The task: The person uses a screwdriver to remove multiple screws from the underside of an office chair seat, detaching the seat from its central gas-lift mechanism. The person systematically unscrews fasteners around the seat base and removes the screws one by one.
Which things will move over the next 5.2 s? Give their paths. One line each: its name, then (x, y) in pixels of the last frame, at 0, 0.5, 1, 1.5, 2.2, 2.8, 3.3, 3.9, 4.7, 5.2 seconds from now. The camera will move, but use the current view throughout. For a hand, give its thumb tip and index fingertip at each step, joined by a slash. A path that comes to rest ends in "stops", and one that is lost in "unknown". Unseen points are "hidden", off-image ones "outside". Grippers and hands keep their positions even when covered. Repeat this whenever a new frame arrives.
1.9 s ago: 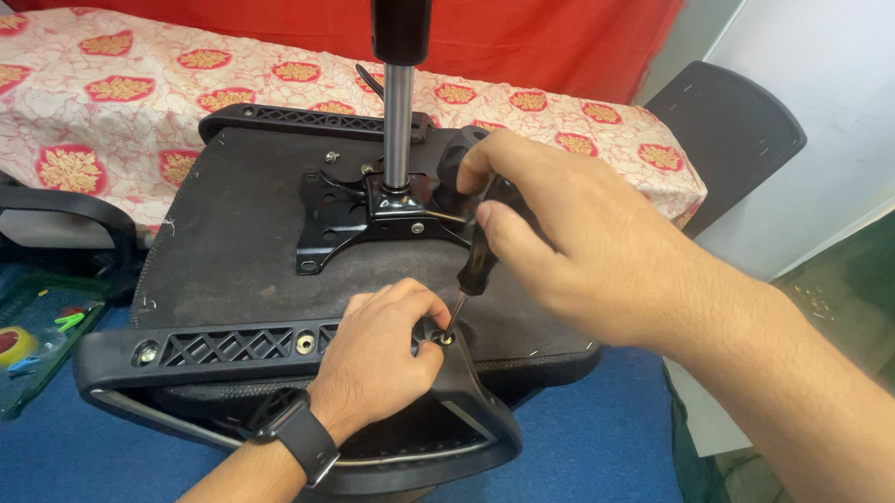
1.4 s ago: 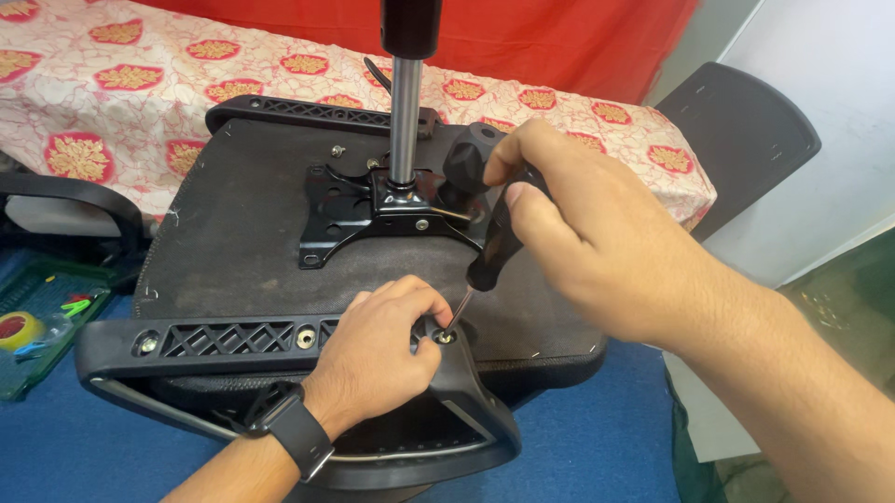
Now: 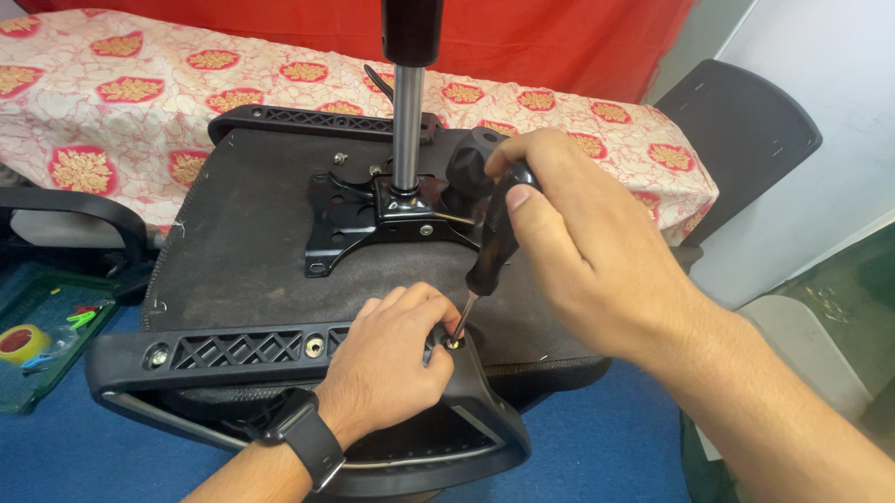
black-handled screwdriver: (491, 257) (495, 260) (503, 265) (476, 272) (472, 268) (522, 281) (530, 285) (505, 290) (510, 289) (505, 295)
metal screw: (453, 344) (452, 345) (442, 354) (417, 352) hidden hidden hidden hidden hidden hidden
left hand: (439, 353)/(450, 336) (438, 356)/(448, 338) (433, 359)/(443, 337) (428, 353)/(441, 337) (455, 352)/(441, 339) (467, 354)/(451, 340) (468, 357)/(453, 342) stops
right hand: (506, 184)/(492, 161) (532, 168)/(509, 190) (526, 173)/(526, 165) (511, 161)/(511, 184) (535, 171)/(456, 171) (574, 194)/(511, 206) (586, 198)/(517, 208) (531, 210)/(514, 211) (562, 200)/(479, 211) (561, 205)/(482, 210)

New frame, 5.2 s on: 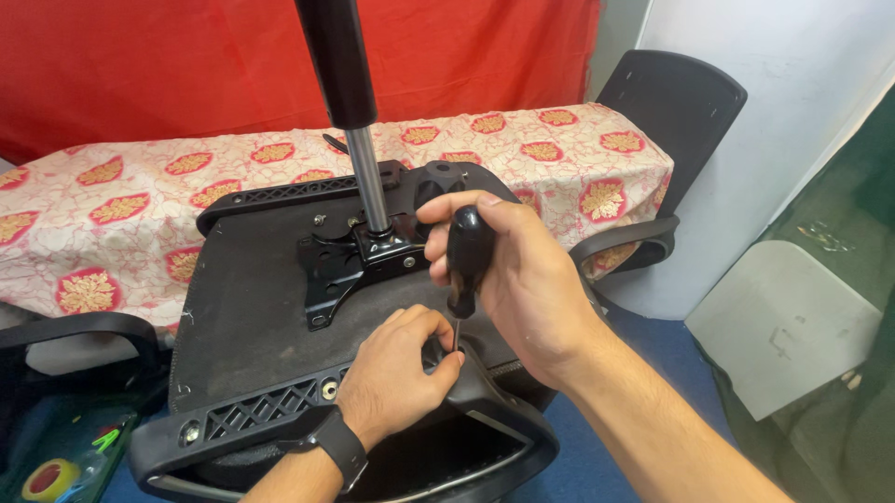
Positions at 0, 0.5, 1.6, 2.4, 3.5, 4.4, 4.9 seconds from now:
black-handled screwdriver: (464, 281) (443, 294) (434, 288) (437, 284) (446, 288) (453, 288) (442, 283)
metal screw: hidden (444, 364) (419, 365) (418, 364) (422, 364) (431, 361) (428, 358)
left hand: (460, 360)/(444, 352) (450, 367)/(442, 356) (430, 363)/(436, 343) (423, 364)/(439, 340) (424, 363)/(439, 341) (429, 363)/(444, 336) (418, 394)/(444, 334)
right hand: (487, 196)/(429, 217) (454, 206)/(404, 231) (456, 202)/(407, 219) (434, 239)/(418, 204) (409, 230)/(425, 192) (433, 260)/(462, 237) (438, 252)/(431, 218)

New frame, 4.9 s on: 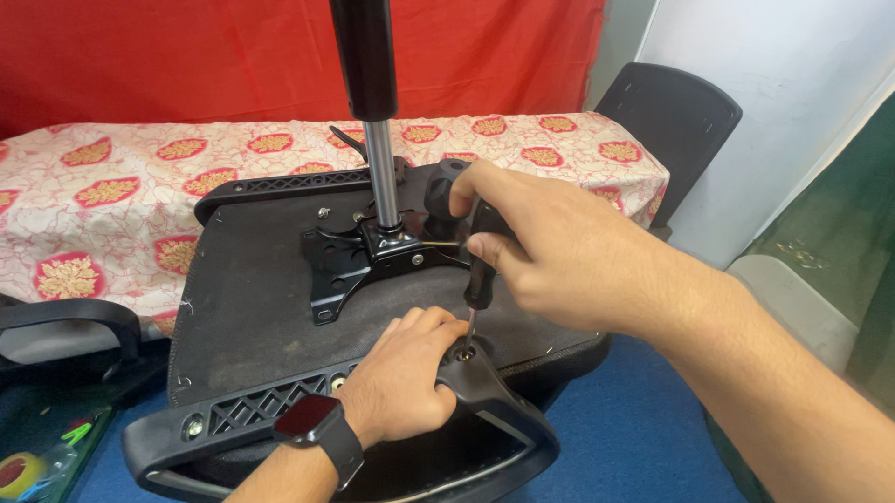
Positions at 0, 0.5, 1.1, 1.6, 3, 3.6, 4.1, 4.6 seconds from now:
black-handled screwdriver: (481, 279) (487, 274) (492, 279) (491, 276) (486, 281) (482, 279) (496, 274) (503, 258)
metal screw: (466, 355) (465, 353) (468, 353) (468, 353) (465, 354) (461, 352) (459, 348) (453, 340)
right hand: (479, 248)/(470, 213) (479, 226)/(483, 203) (468, 245)/(527, 235) (478, 240)/(493, 227) (479, 259)/(487, 237) (475, 253)/(463, 219) (482, 240)/(526, 231) (500, 224)/(516, 211)

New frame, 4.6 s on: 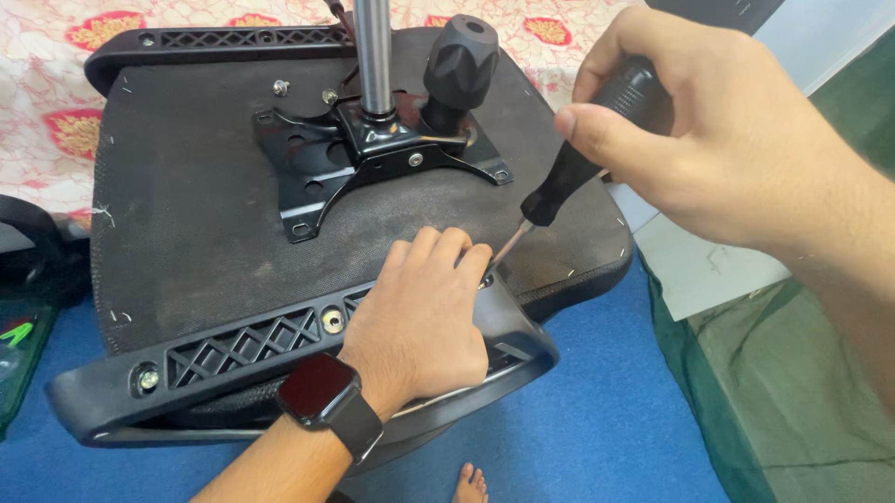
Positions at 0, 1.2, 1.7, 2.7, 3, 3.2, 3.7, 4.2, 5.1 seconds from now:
black-handled screwdriver: (568, 175) (403, 245) (399, 243) (416, 242) (411, 238) (407, 239) (424, 226) (469, 198) (416, 237)
left hand: (464, 334)/(478, 257) (332, 376)/(335, 294) (331, 377)/(336, 292) (335, 368)/(318, 306) (336, 366)/(319, 305) (335, 365)/(321, 303) (333, 358)/(321, 302) (335, 356)/(322, 300) (321, 367)/(307, 308)
right hand: (574, 125)/(593, 105) (384, 241)/(427, 176) (375, 214)/(415, 158) (403, 229)/(447, 167) (405, 232)/(443, 167) (399, 242)/(433, 175) (408, 236)/(450, 173) (465, 183)/(503, 134) (398, 256)/(431, 173)

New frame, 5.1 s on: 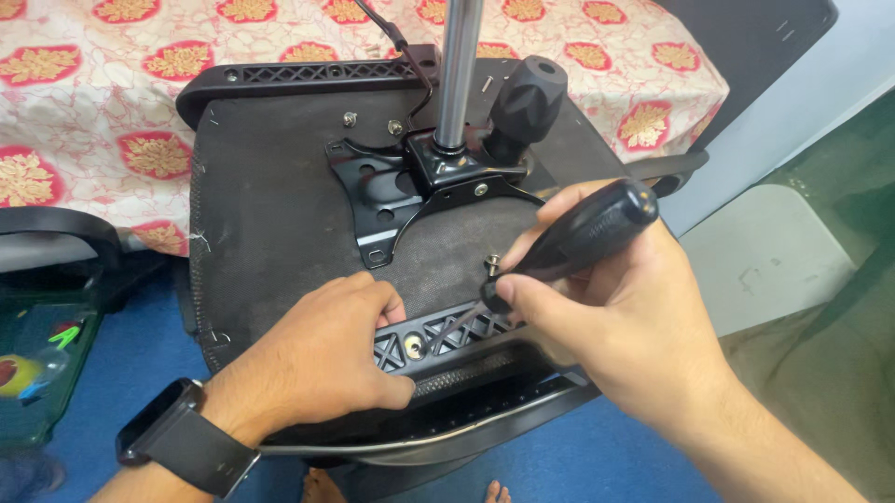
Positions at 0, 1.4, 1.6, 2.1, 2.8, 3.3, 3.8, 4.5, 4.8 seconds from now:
black-handled screwdriver: (529, 270) (513, 287) (518, 282) (577, 255) (593, 256) (630, 249) (696, 224) (664, 246) (658, 248)
left hand: (410, 387)/(390, 328) (407, 390)/(386, 323) (408, 389)/(387, 322) (407, 392)/(388, 327) (407, 377)/(388, 332) (415, 341)/(413, 328) (406, 335)/(405, 338) (408, 332)/(400, 334) (408, 329)/(397, 329)
right hand: (512, 287)/(544, 210) (491, 306)/(512, 259) (499, 300)/(521, 260) (556, 258)/(565, 242) (579, 253)/(597, 231) (623, 242)/(639, 218) (681, 216)/(722, 200) (636, 248)/(705, 196) (625, 253)/(700, 204)

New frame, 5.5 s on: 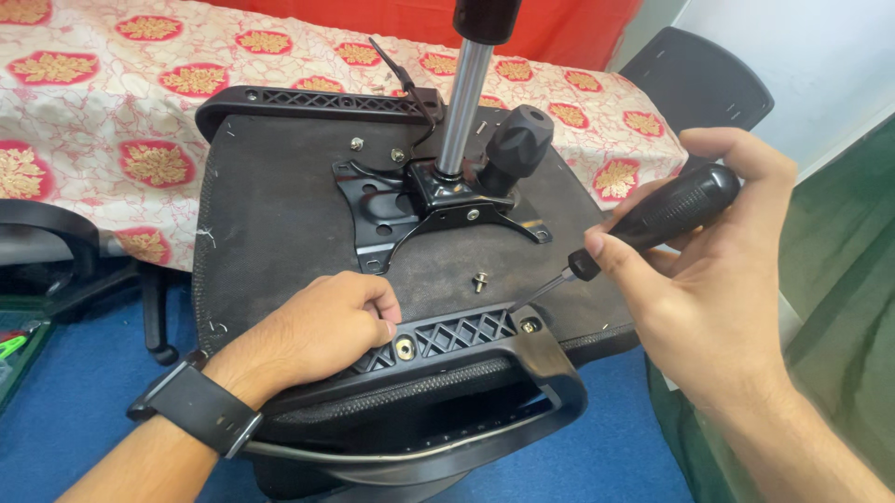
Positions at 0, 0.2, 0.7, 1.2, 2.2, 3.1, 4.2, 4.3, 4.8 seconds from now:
black-handled screwdriver: (624, 239) (634, 245) (619, 242) (657, 244) (328, 250) (225, 291) (190, 286) (125, 291) (204, 343)
metal screw: (240, 382) (240, 382) (240, 382) (240, 382) hidden (256, 404) (277, 387) (260, 384) (277, 373)
left hand: (391, 328)/(385, 329) (412, 317)/(417, 303) (488, 382)/(475, 298) (485, 377)/(466, 304) (244, 400)/(255, 365) (208, 428)/(248, 378) (217, 405)/(243, 366) (220, 402)/(243, 366) (234, 392)/(250, 354)
right hand: (602, 240)/(695, 150) (609, 243)/(688, 163) (607, 214)/(659, 170) (678, 192)/(692, 151) (344, 250)/(374, 129) (239, 303)/(235, 180) (141, 220)/(237, 192) (100, 228)/(142, 178) (123, 280)/(238, 241)

